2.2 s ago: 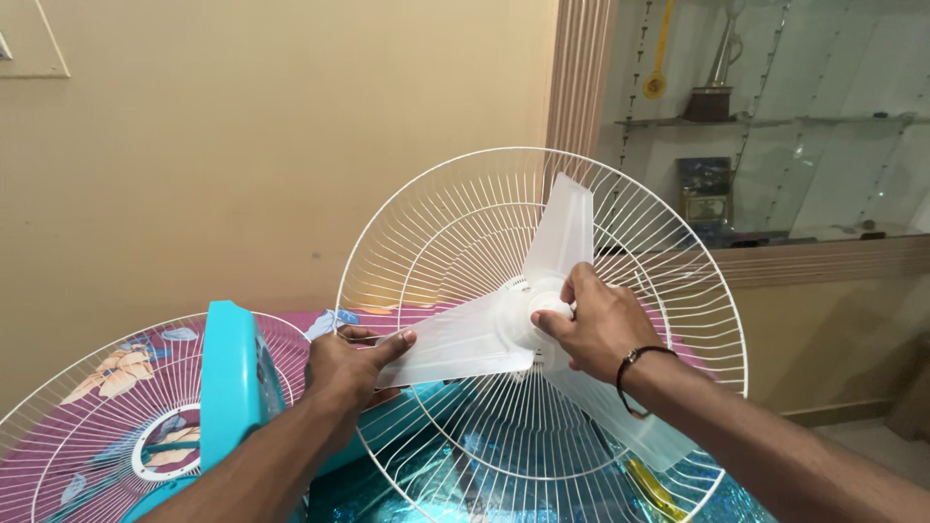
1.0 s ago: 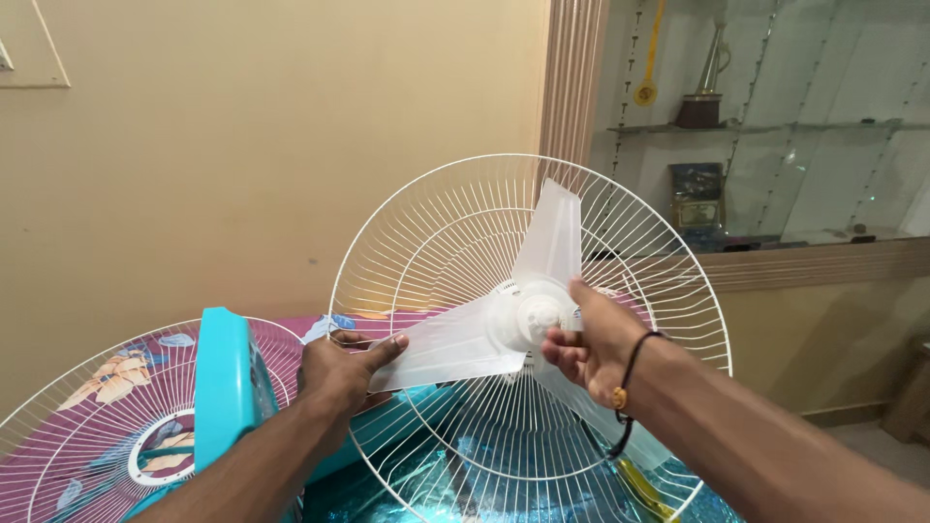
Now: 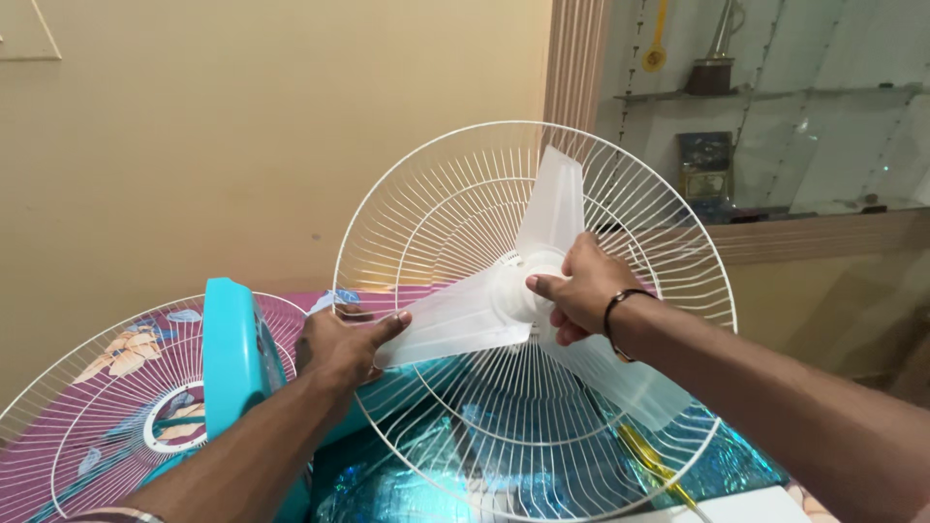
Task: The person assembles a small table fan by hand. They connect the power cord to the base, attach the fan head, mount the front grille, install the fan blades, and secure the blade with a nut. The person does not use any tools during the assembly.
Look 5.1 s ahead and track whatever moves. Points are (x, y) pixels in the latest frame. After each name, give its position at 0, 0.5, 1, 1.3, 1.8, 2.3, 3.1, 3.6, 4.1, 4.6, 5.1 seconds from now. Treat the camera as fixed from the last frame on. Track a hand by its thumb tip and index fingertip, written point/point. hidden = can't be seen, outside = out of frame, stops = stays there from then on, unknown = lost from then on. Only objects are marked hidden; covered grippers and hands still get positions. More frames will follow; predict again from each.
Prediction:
left hand: (410, 321)/(366, 319) (426, 307)/(320, 223) (426, 314)/(302, 230) (424, 323)/(308, 232) (425, 323)/(327, 263) (424, 330)/(326, 253) (511, 248)/(441, 147) (501, 251)/(428, 172) (500, 250)/(434, 201) (494, 256)/(430, 206) (492, 264)/(423, 215)
right hand: (532, 275)/(566, 274) (548, 292)/(535, 280) (554, 311)/(540, 265) (601, 269)/(606, 293) (553, 256)/(558, 322) (536, 272)/(564, 327) (531, 298)/(559, 325) (544, 314)/(577, 312) (564, 257)/(560, 300) (519, 281)/(553, 278) (529, 298)/(547, 289)

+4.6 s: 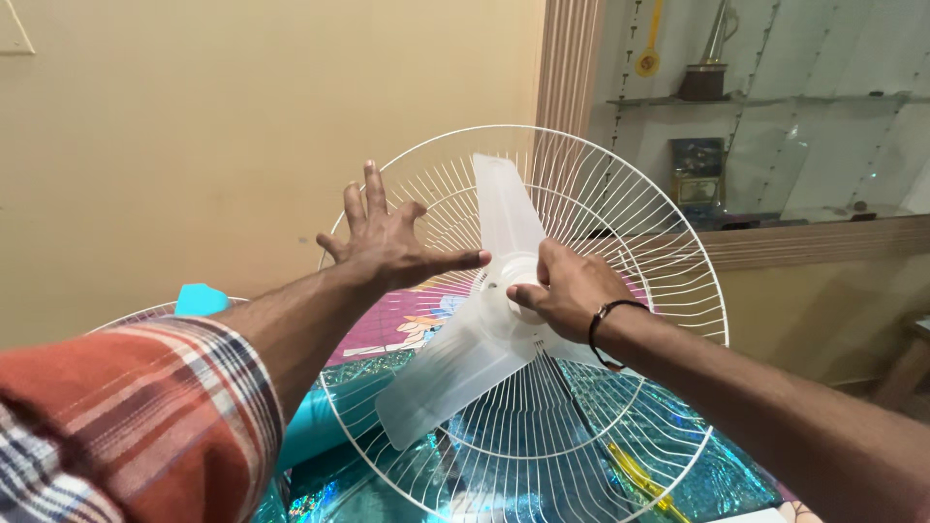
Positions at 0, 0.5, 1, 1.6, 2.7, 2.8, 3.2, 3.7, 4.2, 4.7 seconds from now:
left hand: (480, 264)/(417, 213) (478, 272)/(410, 223) (483, 280)/(421, 187) (483, 305)/(472, 255) (468, 314)/(467, 264) (463, 316)/(467, 263) (444, 335)/(450, 256) (459, 305)/(444, 263) (438, 243)/(343, 173) (429, 265)/(339, 193)
right hand: (505, 290)/(539, 286) (515, 307)/(533, 297) (517, 309)/(526, 287) (608, 268)/(593, 293) (518, 275)/(521, 304) (512, 275)/(524, 308) (509, 286)/(540, 311) (508, 304)/(542, 306) (546, 331)/(571, 326) (540, 265)/(578, 317)

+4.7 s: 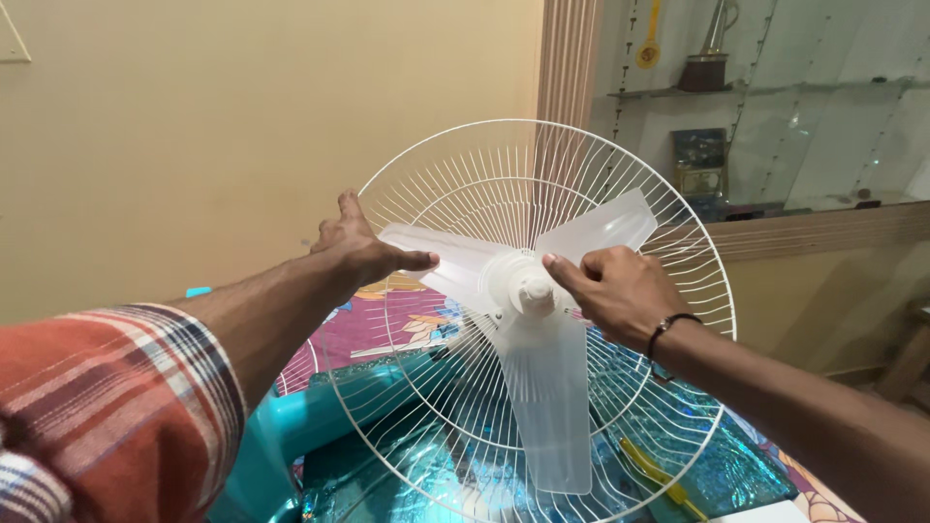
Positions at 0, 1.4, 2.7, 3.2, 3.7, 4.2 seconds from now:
left hand: (434, 263)/(342, 192) (440, 263)/(351, 199) (503, 284)/(492, 262) (501, 289)/(489, 266) (495, 294)/(492, 264) (488, 302)/(494, 267)
right hand: (547, 260)/(586, 313) (536, 296)/(537, 277) (555, 318)/(551, 278) (547, 252)/(561, 316) (535, 268)/(543, 314) (552, 299)/(577, 291)

